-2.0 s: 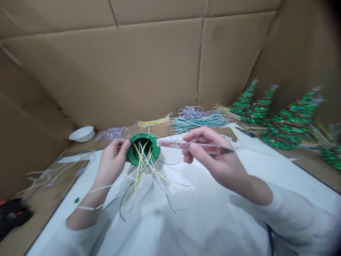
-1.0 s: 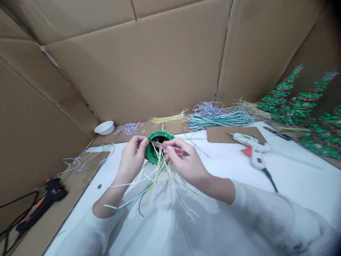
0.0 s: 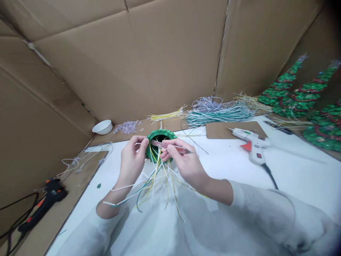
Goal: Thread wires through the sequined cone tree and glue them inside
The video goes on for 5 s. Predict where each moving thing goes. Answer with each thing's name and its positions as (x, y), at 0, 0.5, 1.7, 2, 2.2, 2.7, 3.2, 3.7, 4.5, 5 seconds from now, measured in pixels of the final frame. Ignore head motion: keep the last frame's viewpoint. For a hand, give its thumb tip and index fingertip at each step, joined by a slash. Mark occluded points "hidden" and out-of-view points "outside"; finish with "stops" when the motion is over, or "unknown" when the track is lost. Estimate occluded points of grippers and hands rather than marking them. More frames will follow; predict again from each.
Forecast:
green sequined cone tree with threaded wires: (160, 143) (162, 142) (164, 141) (163, 143) (163, 144) (167, 148) stops
pink metal tweezers: (170, 148) (170, 150) (170, 151) (170, 153) (168, 158) (167, 165) (168, 172) (168, 172) (167, 170) (167, 169)
left hand: (149, 139)/(149, 141) (148, 140)/(148, 141) (152, 143)/(152, 145) (150, 147)/(151, 150) (149, 152)/(151, 155) (152, 157)/(153, 159) (153, 157)/(154, 160) stops
right hand: (167, 145)/(163, 145) (164, 149)/(159, 148) (165, 150)/(158, 146) (164, 153)/(157, 149) (162, 158)/(155, 156) (164, 165)/(158, 162) (163, 169)/(158, 166) (163, 170)/(157, 166) (164, 169)/(158, 166) (161, 169)/(157, 169)

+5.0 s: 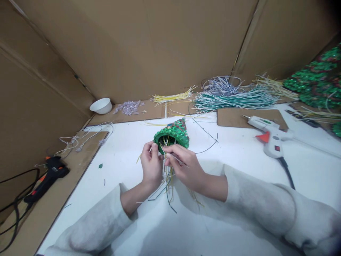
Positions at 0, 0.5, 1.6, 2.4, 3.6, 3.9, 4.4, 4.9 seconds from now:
left hand: (158, 142)/(159, 148) (157, 142)/(159, 149) (159, 143)/(158, 152) (163, 146)/(162, 150) stops
right hand: (168, 156)/(162, 154) (167, 156)/(161, 155) (169, 156)/(163, 156) (171, 156)/(164, 157) (175, 158)/(166, 155) (175, 158)/(165, 152) (173, 157)/(164, 154) (172, 159)/(164, 156)

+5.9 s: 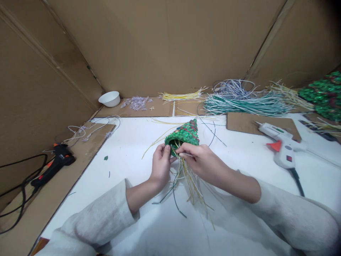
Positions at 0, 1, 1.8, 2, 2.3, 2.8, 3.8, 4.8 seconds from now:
green sequined cone tree with threaded wires: (183, 136) (185, 136) (192, 143) (194, 144) (194, 144) (219, 147) stops
pink metal tweezers: (186, 154) (188, 155) (250, 129) (251, 131) (247, 133) (253, 138) (257, 147) (261, 144)
left hand: (171, 145)/(172, 147) (171, 145)/(172, 146) (178, 147)/(174, 144) (180, 148)/(176, 145) (178, 148)/(176, 143) (212, 159)/(216, 142) (211, 161)/(217, 161) (202, 153)/(213, 156)
right hand: (183, 154)/(177, 157) (184, 156)/(177, 157) (253, 121)/(234, 127) (257, 124)/(235, 130) (249, 127)/(230, 132) (259, 131)/(234, 135) (254, 139)/(265, 176) (264, 137)/(235, 140)

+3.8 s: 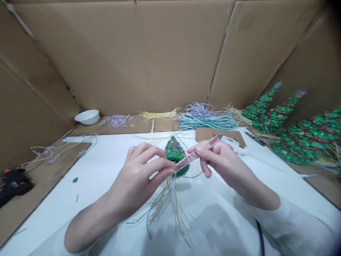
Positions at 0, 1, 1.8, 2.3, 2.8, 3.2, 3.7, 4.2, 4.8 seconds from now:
pink metal tweezers: (198, 153) (200, 151) (204, 156) (193, 175) (199, 188) (202, 195) (187, 185) (181, 181) (180, 176)
left hand: (170, 167)/(174, 167) (163, 161)/(169, 162) (164, 161)/(168, 161) (155, 159)/(157, 163) (156, 158)/(157, 161) (150, 144)/(150, 151) (155, 153)/(162, 164) (158, 161)/(158, 167) (178, 175)/(178, 179)
right hand: (195, 147)/(206, 174) (198, 145)/(187, 149) (195, 156)/(184, 156) (189, 178)/(177, 170) (190, 186)/(178, 175) (205, 194)/(181, 183) (194, 190)/(175, 185) (193, 192)/(173, 187) (182, 176)/(180, 186)

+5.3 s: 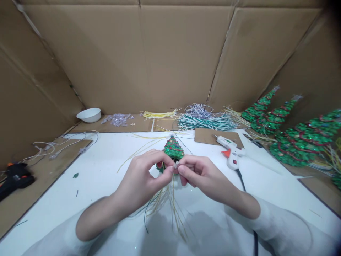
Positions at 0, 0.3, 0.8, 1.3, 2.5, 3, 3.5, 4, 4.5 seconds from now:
pink metal tweezers: (177, 168) (182, 175) (182, 189) (198, 191) (204, 212) (206, 217) (207, 219) (193, 175) (192, 175)
left hand: (172, 168)/(173, 172) (166, 177)/(168, 181) (165, 193)/(163, 196) (168, 194)/(166, 201) (159, 219)/(161, 230) (158, 217)/(158, 231) (153, 219)/(157, 231) (158, 181)/(156, 191) (175, 176)/(175, 181)
right hand: (177, 168)/(177, 177) (177, 175)/(178, 184) (180, 191)/(189, 202) (176, 192)/(181, 201) (184, 215)/(180, 220) (180, 224)/(171, 208) (184, 228)/(172, 211) (183, 175)/(186, 185) (182, 176)/(186, 188)

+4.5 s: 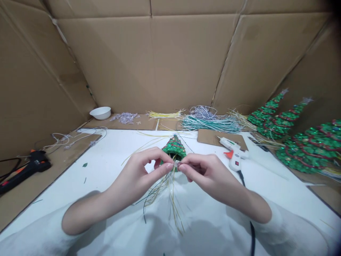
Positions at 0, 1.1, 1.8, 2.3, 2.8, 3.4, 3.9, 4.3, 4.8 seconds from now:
pink metal tweezers: (189, 166) (187, 169) (203, 144) (201, 145) (200, 146) (213, 145) (217, 145) hidden hidden
left hand: (173, 164)/(173, 170) (172, 173)/(176, 172) (160, 157)/(159, 162) (172, 157)/(176, 156) (175, 160)/(175, 160) (165, 174)/(163, 183) unknown
right hand: (180, 166)/(183, 178) (180, 175)/(178, 171) (191, 148)/(192, 148) (187, 156)/(189, 155) (191, 149)/(191, 152) (198, 137)/(197, 142) (199, 136)/(204, 141) (192, 157)/(195, 160) (184, 165)/(189, 168)

